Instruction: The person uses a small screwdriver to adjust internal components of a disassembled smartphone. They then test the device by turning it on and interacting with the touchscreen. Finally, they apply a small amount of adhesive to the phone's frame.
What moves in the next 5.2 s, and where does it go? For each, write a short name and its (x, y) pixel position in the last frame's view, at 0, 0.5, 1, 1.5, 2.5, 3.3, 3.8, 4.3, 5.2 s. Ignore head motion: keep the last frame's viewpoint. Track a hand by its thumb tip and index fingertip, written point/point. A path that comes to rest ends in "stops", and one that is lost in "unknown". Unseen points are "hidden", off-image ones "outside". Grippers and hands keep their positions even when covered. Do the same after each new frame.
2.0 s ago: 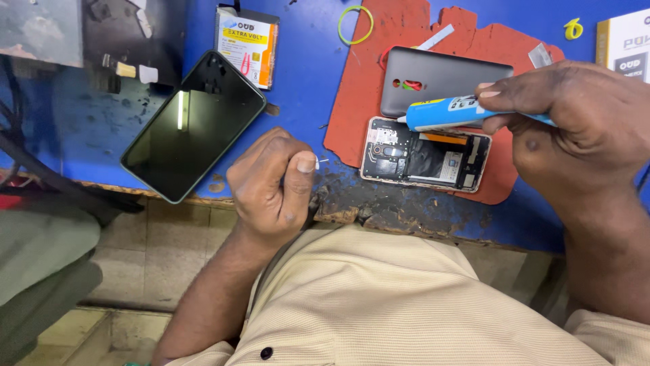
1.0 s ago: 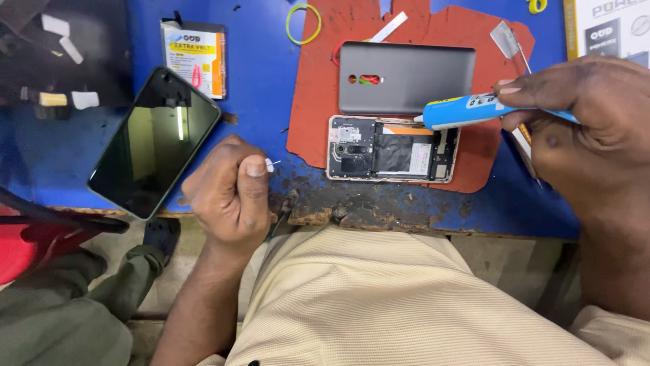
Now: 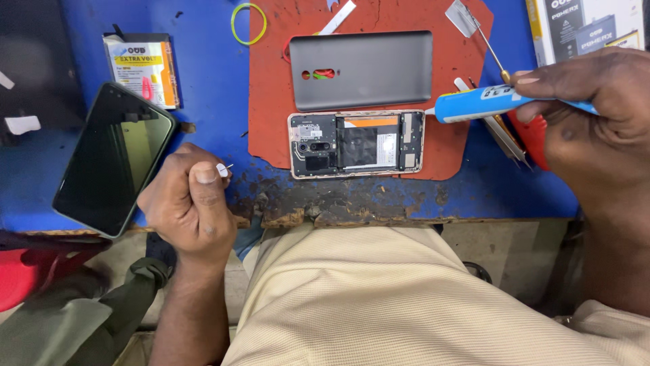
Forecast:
blue glue tube: (496, 101) (495, 117) (491, 137) (489, 156) (428, 162) (378, 166) (349, 169) (333, 168) (325, 150)
white glue cap with pin: (221, 170) (222, 168) (222, 167) (222, 169) (220, 171) (224, 179) (227, 181) (226, 183) (229, 188)
left hand: (203, 159)/(217, 177) (204, 158)/(218, 177) (202, 158)/(218, 175) (203, 158)/(219, 175) (200, 160)/(217, 173) (209, 165)/(220, 180) (210, 169)/(221, 184) (211, 172)/(223, 185) (216, 175)/(223, 186)
right hand: (535, 82)/(538, 96) (539, 103)/(530, 109) (536, 123)/(525, 129) (542, 154)/(521, 143) (477, 149)/(456, 142) (402, 147)/(401, 152) (373, 147)/(369, 149) (370, 150)/(350, 148) (362, 120)/(341, 128)

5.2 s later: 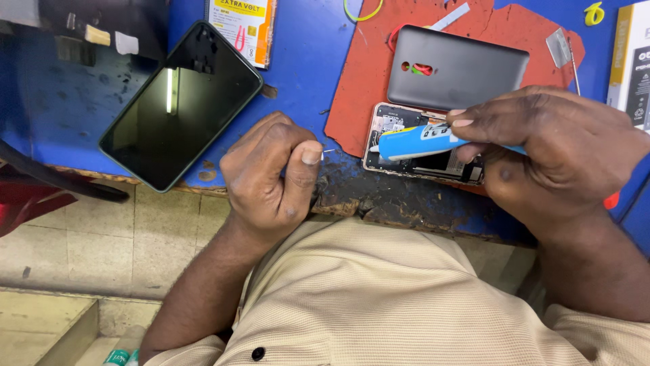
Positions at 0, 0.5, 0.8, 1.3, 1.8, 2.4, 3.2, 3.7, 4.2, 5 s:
blue glue tube: (437, 138) (442, 121) (448, 108) (456, 90) (486, 94) (535, 119) (466, 120) (464, 119) (491, 128) outside
white glue cap with pin: (322, 155) (324, 141) (323, 135) (324, 135) (323, 132) (342, 122) (401, 132) (398, 130) (411, 132) hidden
dark grey phone back cover: (457, 70) (457, 70) (457, 70) (457, 70) (457, 70) (457, 70) (457, 70) (457, 70) (457, 70) (502, 32)
left hand: (317, 137)/(310, 151) (325, 136)/(314, 139) (341, 140)/(322, 122) (335, 136)/(325, 120) (333, 134)/(323, 118) (342, 124)/(344, 103) (402, 140)/(405, 123) (398, 135)/(402, 119) (419, 136)/(413, 106) (312, 19)/outside
right hand: (488, 117)/(474, 120) (501, 98)/(482, 99) (515, 97)/(494, 83) (524, 76)/(506, 75) (547, 77)/(531, 88) (581, 115)/(569, 105) (502, 120)/(491, 97) (502, 119)/(487, 98) (541, 137)/(550, 116) (525, 66)/(547, 33)

